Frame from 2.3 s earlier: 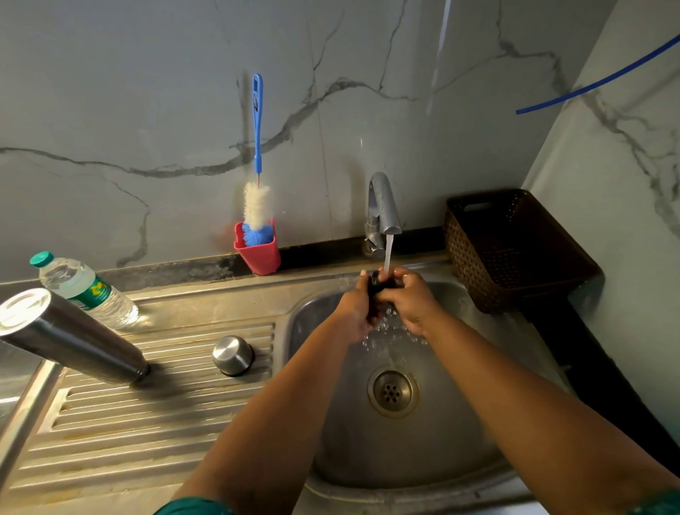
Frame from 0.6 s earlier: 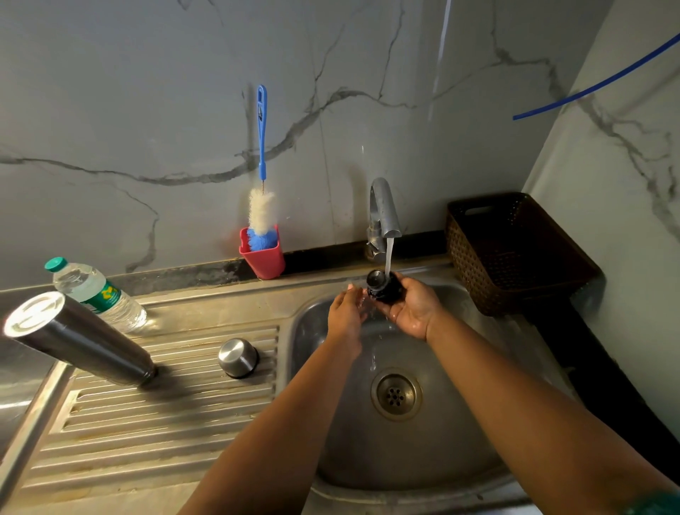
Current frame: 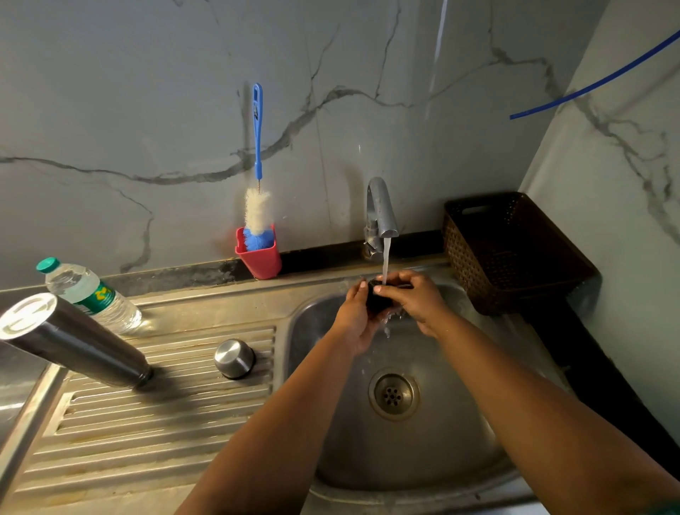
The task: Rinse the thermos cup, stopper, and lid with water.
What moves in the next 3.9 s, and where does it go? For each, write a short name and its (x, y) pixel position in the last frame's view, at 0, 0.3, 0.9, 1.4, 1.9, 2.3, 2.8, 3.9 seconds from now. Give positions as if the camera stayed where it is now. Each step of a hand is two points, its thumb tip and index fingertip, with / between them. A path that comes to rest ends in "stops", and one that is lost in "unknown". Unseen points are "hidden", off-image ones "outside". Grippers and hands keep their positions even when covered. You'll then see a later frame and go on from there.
black thermos stopper: (378, 297) (374, 293) (384, 288) (382, 286) (374, 285) (376, 288) (365, 288) (357, 302)
left hand: (367, 287)/(381, 284) (362, 284)/(383, 284) (364, 279)/(384, 282) (369, 283)/(388, 280) (366, 287)/(382, 280) (355, 276)/(387, 281) (359, 275)/(371, 285) (371, 313)/(345, 291)
right hand: (376, 290)/(381, 280) (369, 292)/(378, 280) (373, 298)/(384, 264) (376, 280)/(380, 265) (367, 283)/(373, 260) (361, 287)/(375, 279) (374, 281)/(371, 277) (391, 294)/(389, 273)

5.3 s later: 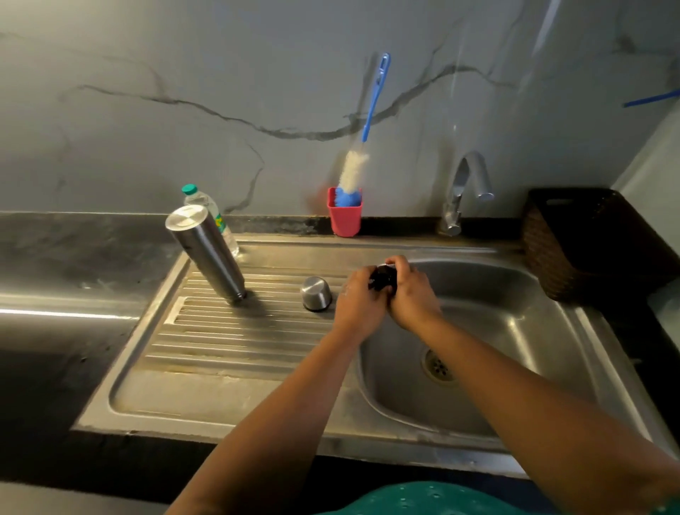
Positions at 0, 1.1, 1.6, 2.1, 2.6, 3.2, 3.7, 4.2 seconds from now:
black thermos stopper: (382, 278) (277, 288) (268, 287) stops
steel thermos cup lid: (316, 294) hidden (315, 294) (373, 268) (459, 250) (463, 250) (462, 252) (457, 262)
left hand: (385, 289)/(377, 271) (269, 301)/(268, 286) (292, 299)/(285, 277) (362, 268)/(366, 274) (451, 253)/(455, 253) (455, 250)/(456, 245) (454, 251)/(453, 248) (450, 261)/(456, 262)
right hand: (389, 289)/(388, 264) (271, 297)/(271, 273) (305, 305)/(307, 278) (367, 271)/(385, 255) (473, 223)/(479, 233) (459, 213)/(469, 215) (454, 214)/(461, 221) (463, 243)/(458, 233)

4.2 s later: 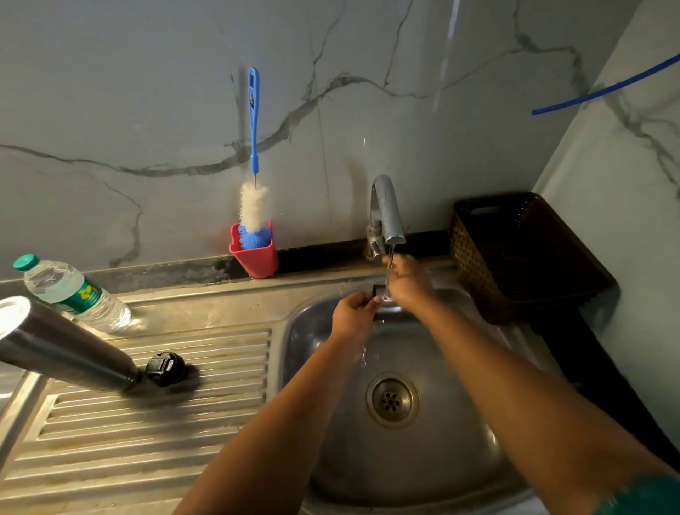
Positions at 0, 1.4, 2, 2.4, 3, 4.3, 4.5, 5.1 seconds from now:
steel thermos cup lid: (385, 296) (386, 297) (380, 295) (376, 296) (382, 290) (382, 282) (387, 288) (376, 294)
left hand: (376, 298)/(382, 298) (372, 282)/(393, 291) (374, 279)/(379, 280) (367, 266)/(379, 280) (362, 292)/(379, 296) (354, 286)/(373, 294) (357, 289)/(377, 301) (368, 270)/(396, 281)
right hand: (388, 274)/(382, 261) (398, 282)/(395, 278) (398, 318)/(385, 300) (393, 319)/(378, 298) (370, 311)/(391, 276) (361, 301)/(388, 271) (371, 306)/(396, 274) (367, 311)/(357, 277)

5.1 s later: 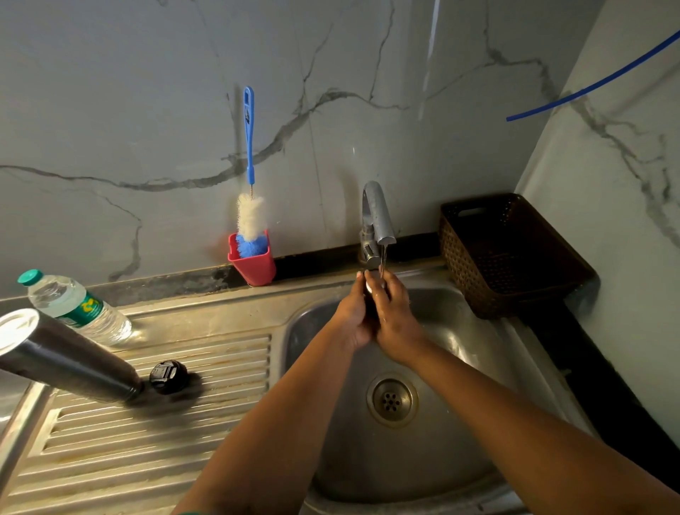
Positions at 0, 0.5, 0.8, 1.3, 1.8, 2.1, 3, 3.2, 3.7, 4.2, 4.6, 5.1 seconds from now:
steel thermos cup lid: (371, 294) (369, 290) (363, 293) (365, 312) (352, 313) (354, 306) (361, 350) (365, 327) (358, 330) (289, 342) (219, 362) (223, 361)
left hand: (363, 272)/(390, 281) (357, 285)/(380, 285) (357, 292)/(379, 290) (359, 304)/(374, 309) (356, 299)/(342, 310) (356, 291)/(342, 300) (368, 360)/(362, 330) (366, 355)/(368, 320) (352, 356)/(342, 337) (267, 368)/(263, 352) (168, 394)/(166, 374) (164, 392)/(162, 370)
right hand: (364, 311)/(353, 278) (380, 307)/(376, 294) (373, 307)/(375, 299) (375, 307)/(379, 299) (361, 252)/(379, 254) (369, 242)/(378, 248) (360, 365)/(366, 323) (361, 353)/(369, 314) (354, 351)/(369, 317) (272, 363)/(292, 326) (209, 388)/(217, 344) (213, 387)/(220, 343)

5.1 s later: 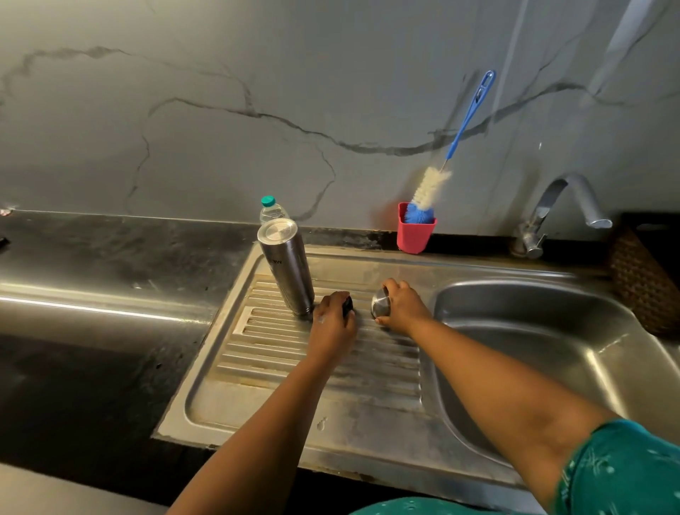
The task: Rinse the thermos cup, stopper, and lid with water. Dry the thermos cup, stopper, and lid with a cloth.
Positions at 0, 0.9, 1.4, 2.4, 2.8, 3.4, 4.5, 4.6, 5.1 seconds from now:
steel thermos body: (288, 268) (289, 265) (381, 251) (617, 326) (583, 305) (574, 302) (525, 327) (525, 330) (510, 319)
brown checkered cloth: hidden hidden hidden hidden hidden outside (589, 268) (577, 260) (555, 254)
left hand: (350, 312)/(346, 295) (262, 249)/(274, 254) (358, 252)/(361, 247) (635, 316)/(605, 295) (596, 296)/(565, 280) (591, 292)/(559, 276) (568, 303)/(533, 283) (567, 304)/(532, 284) (542, 294)/(507, 274)
right hand: (375, 323)/(384, 290) (298, 268)/(296, 235) (393, 232)/(393, 228) outside/(677, 288) outside/(679, 280) outside/(679, 270) (571, 261)/(572, 253) (549, 263)/(548, 252) (542, 258)/(528, 254)

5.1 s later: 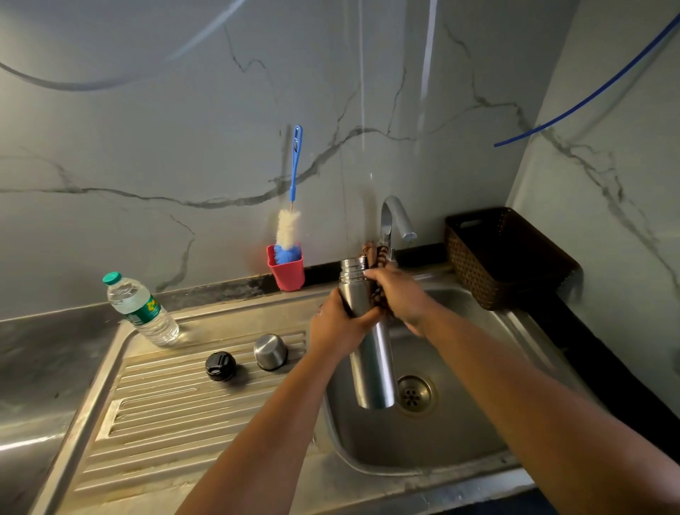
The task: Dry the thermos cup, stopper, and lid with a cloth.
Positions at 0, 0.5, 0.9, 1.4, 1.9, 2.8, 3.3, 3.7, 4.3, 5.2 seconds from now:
steel thermos body: (368, 334) (379, 329) (377, 309) (379, 321) (349, 311) (323, 294) (317, 304) (323, 310) (330, 305) (342, 293)
brown checkered cloth: (377, 271) (371, 257) (384, 239) (379, 242) (405, 243) (377, 275) (407, 256) (363, 268) (395, 278) (334, 264)
left hand: (380, 307)/(355, 295) (400, 312)/(370, 287) (400, 318)/(370, 288) (393, 327)/(385, 296) (369, 308)/(343, 279) (349, 313)/(324, 275) (342, 317)/(322, 279) (346, 327)/(331, 283) (348, 324)/(339, 278) (323, 274)/(342, 281)
right hand: (366, 277)/(360, 276) (345, 289)/(363, 263) (348, 272)/(375, 247) (354, 274)/(369, 247) (411, 252)/(405, 240) (394, 303)/(369, 267) (419, 254)/(414, 248) (382, 280)/(360, 256) (392, 267)/(372, 270) (334, 255)/(331, 241)

